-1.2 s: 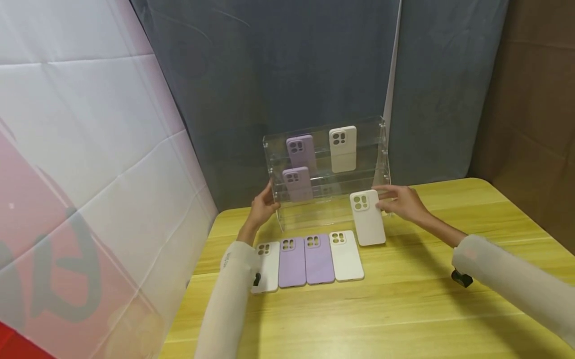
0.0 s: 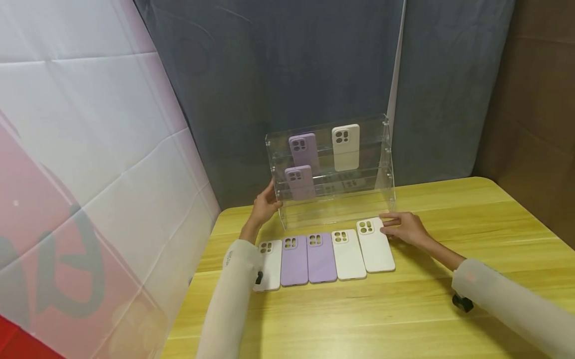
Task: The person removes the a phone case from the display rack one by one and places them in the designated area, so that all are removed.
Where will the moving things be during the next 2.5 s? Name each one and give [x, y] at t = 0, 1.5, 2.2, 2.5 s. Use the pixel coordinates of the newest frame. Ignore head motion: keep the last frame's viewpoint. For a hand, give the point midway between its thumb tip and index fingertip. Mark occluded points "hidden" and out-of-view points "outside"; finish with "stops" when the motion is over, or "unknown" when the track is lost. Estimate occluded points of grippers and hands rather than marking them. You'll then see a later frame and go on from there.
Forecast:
right hand: [367, 222] [359, 212] [328, 183] [314, 179]

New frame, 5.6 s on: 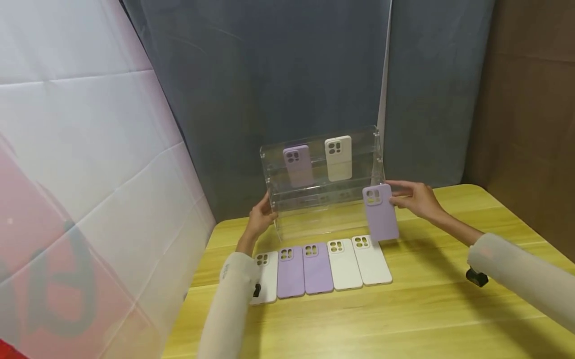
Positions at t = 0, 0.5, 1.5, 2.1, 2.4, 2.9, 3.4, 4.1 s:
purple phone case: [381, 212] [389, 223] [397, 245] [399, 252] stops
right hand: [375, 191] [382, 202] [387, 222] [388, 230] [389, 231] [381, 216] [367, 183] [347, 156]

